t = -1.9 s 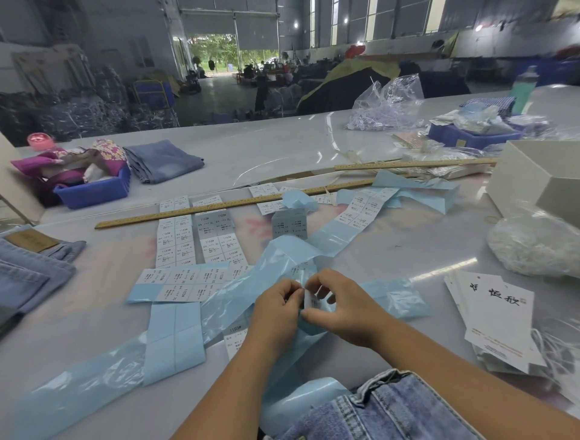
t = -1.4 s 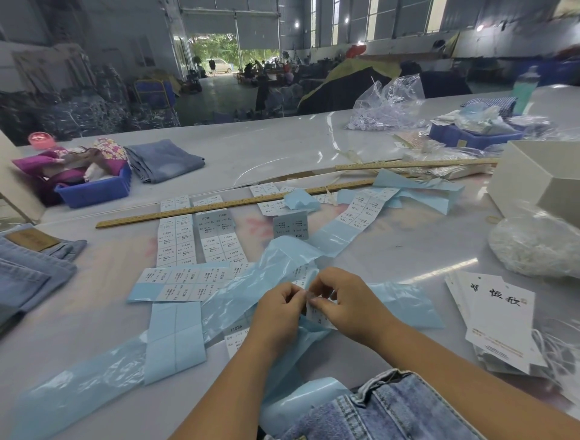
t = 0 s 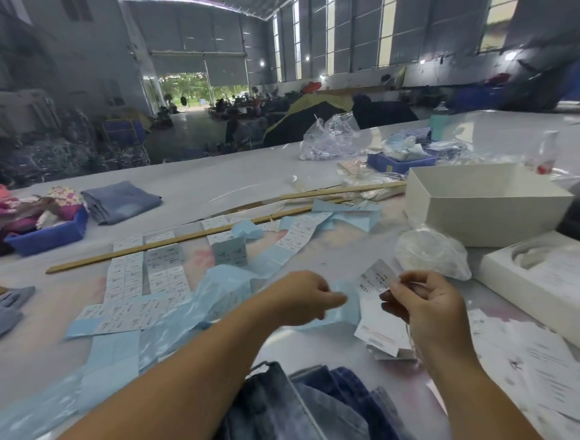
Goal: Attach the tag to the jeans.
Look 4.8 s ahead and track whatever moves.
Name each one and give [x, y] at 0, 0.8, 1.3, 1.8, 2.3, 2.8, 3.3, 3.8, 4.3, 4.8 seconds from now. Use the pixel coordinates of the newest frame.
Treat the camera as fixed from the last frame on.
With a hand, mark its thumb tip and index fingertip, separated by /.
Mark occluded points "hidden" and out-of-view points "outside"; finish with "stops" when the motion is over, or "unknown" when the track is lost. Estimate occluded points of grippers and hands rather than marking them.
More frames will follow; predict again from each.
white printed hang tag: [381, 325] [381, 325] [381, 325] [397, 339] [395, 334] [391, 336] [391, 335] [395, 331] stops
small white size sticker: [377, 278] [400, 317] [395, 311] [402, 305] [404, 319] [397, 327] [395, 328] stops
left hand: [346, 294]/[330, 308] [390, 297]/[381, 308] [385, 295]/[377, 284] [388, 320]/[388, 323] [387, 336]/[390, 309] [374, 329]/[386, 307] [383, 339]/[388, 307] [385, 341]/[389, 308] [398, 326]/[378, 304] [391, 317]/[371, 308]
right hand: [391, 284]/[396, 280] [412, 306]/[409, 298] [404, 307]/[413, 299] [411, 305]/[422, 289] [417, 309]/[418, 301] [403, 316]/[406, 309] [401, 317]/[405, 309] [417, 320]/[423, 305] [426, 317]/[421, 310] [418, 359]/[422, 360]

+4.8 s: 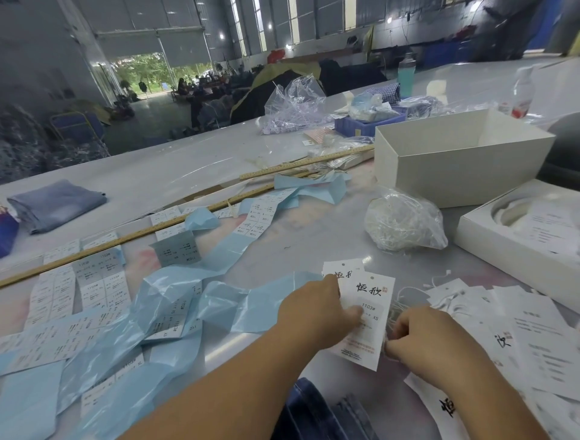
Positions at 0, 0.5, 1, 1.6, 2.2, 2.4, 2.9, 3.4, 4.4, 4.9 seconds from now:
white printed hang tag: [366, 319] [361, 315] [355, 312] [351, 292] [354, 299] [353, 300] [360, 296] [367, 282] [371, 290] [370, 295]
small white size sticker: [367, 320] [361, 317] [355, 313] [351, 295] [354, 304] [353, 304] [363, 296] [369, 285] [373, 293] [373, 299]
white tag string: [391, 336] [385, 350] [387, 308] [388, 295] [382, 282] [378, 290] [391, 286] [394, 286] hidden hidden
left hand: [359, 304]/[336, 295] [375, 326]/[335, 293] [365, 324]/[329, 282] [351, 287]/[333, 278] [347, 290]/[333, 278] [344, 289]/[333, 280] [344, 289]/[345, 287] [350, 286]/[349, 290] [361, 294]/[343, 305] [372, 332]/[344, 315]
right hand: [392, 351]/[396, 351] [392, 364]/[395, 359] [383, 313]/[389, 325] [396, 301]/[380, 282] [381, 303]/[377, 306] [366, 310]/[367, 323] [375, 294]/[382, 320] [382, 285]/[386, 299] [381, 288]/[381, 302] [382, 292]/[384, 309]

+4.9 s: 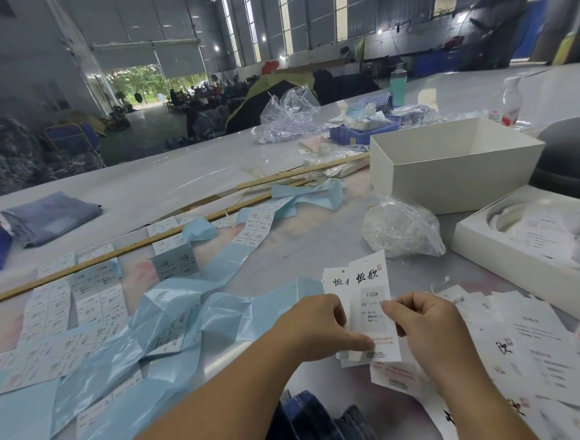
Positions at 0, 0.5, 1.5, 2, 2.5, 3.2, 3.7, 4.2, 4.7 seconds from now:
white printed hang tag: [372, 307] [369, 307] [376, 283] [350, 293] [309, 344] hidden hidden hidden hidden
small white size sticker: [373, 308] [370, 309] [379, 282] [352, 295] [314, 344] hidden hidden hidden hidden
white tag string: hidden hidden [395, 346] [394, 357] [375, 426] hidden hidden hidden hidden
left hand: [374, 342]/[345, 325] [380, 361]/[349, 325] [342, 309]/[328, 293] [345, 266]/[355, 279] [310, 318]/[321, 304] unknown
right hand: [382, 301]/[385, 318] [375, 301]/[375, 312] [394, 291]/[386, 301] [363, 302]/[354, 315] [370, 338]/[364, 339] unknown

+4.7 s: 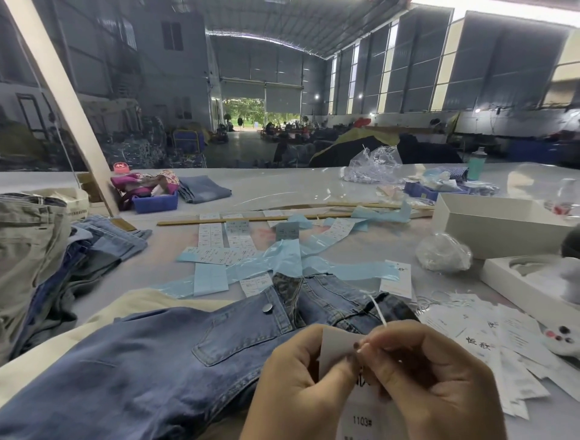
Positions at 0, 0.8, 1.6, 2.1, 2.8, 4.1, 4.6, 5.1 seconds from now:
white printed hang tag: [361, 399] [376, 377] [416, 362] [430, 364] [407, 386] [421, 365] [417, 367] [358, 366]
small white size sticker: [362, 426] [387, 400] hidden hidden hidden hidden hidden [361, 375]
white tag string: [376, 313] [378, 293] [393, 286] [400, 275] [383, 315] [403, 302] [444, 303] [397, 333]
left hand: [367, 358]/[375, 342] [375, 324]/[386, 322] [367, 266]/[374, 281] [394, 260]/[398, 271] [383, 306]/[379, 313] [360, 279]/[366, 266] [390, 261]/[396, 250] [366, 275]/[392, 275]
right hand: [349, 350]/[367, 357] [380, 305]/[373, 312] [410, 307]/[419, 321] [389, 275]/[385, 286] [384, 322]/[392, 335] [476, 342]/[458, 307] [435, 303]/[416, 283] [374, 291]/[373, 277]

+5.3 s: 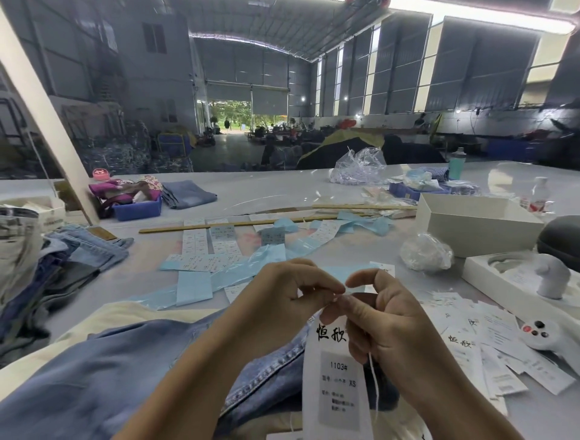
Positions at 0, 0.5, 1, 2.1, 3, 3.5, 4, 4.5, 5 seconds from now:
white printed hang tag: [335, 381] [350, 386] [368, 391] [371, 392] [367, 388] [374, 380] [369, 372] [379, 383] [373, 383]
small white size sticker: [338, 390] [357, 401] [374, 412] [375, 395] [372, 392] [380, 388] [376, 377] [389, 391] [387, 394]
white tag string: [364, 340] [355, 316] [381, 316] [350, 305] [340, 297] [335, 305] [333, 296] stops
left hand: [333, 293]/[348, 289] [313, 300]/[340, 305] [288, 294]/[312, 291] [341, 309]/[355, 296] [340, 297]/[349, 304] [318, 287]/[322, 292] [329, 291]/[331, 301] [333, 295]/[339, 303] [335, 300]/[341, 306]
right hand: [337, 298]/[342, 286] [344, 296]/[340, 282] [392, 302]/[385, 297] [366, 323]/[352, 303] [346, 295]/[337, 299] [345, 304]/[341, 302] [336, 290]/[323, 277] [333, 294]/[334, 306] [335, 296]/[333, 304]

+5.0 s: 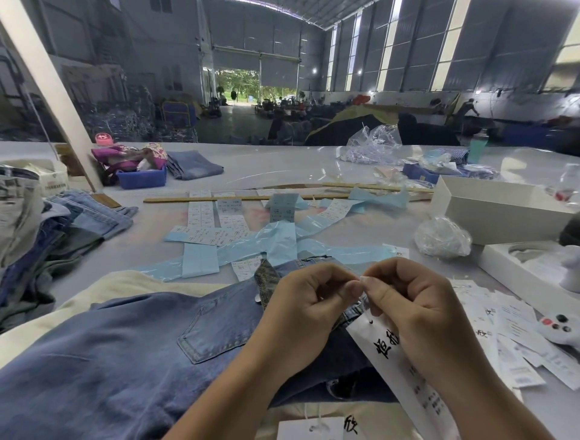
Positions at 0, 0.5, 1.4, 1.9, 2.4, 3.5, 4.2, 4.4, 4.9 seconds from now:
white printed hang tag: [403, 377] [404, 381] [408, 383] [409, 385] [407, 387] [355, 345] [408, 394] hidden hidden
small white size sticker: [420, 390] [425, 400] [426, 399] [427, 404] [426, 406] hidden [421, 410] hidden hidden
white tag string: [362, 283] [360, 288] [369, 288] [371, 299] [368, 302] [348, 302] hidden hidden hidden
left hand: [363, 284]/[370, 291] [353, 286]/[351, 291] [355, 289]/[371, 288] [371, 297]/[368, 312] [373, 300]/[373, 315] [344, 294]/[349, 290] [214, 259]/[213, 260] [130, 297]/[117, 303] outside
right hand: [361, 279]/[360, 288] [353, 283]/[359, 306] [379, 281]/[366, 293] [374, 289]/[366, 302] [368, 293]/[368, 310] [358, 317]/[356, 328] [315, 276]/[312, 273] [206, 275]/[211, 272] [37, 274]/[68, 286]

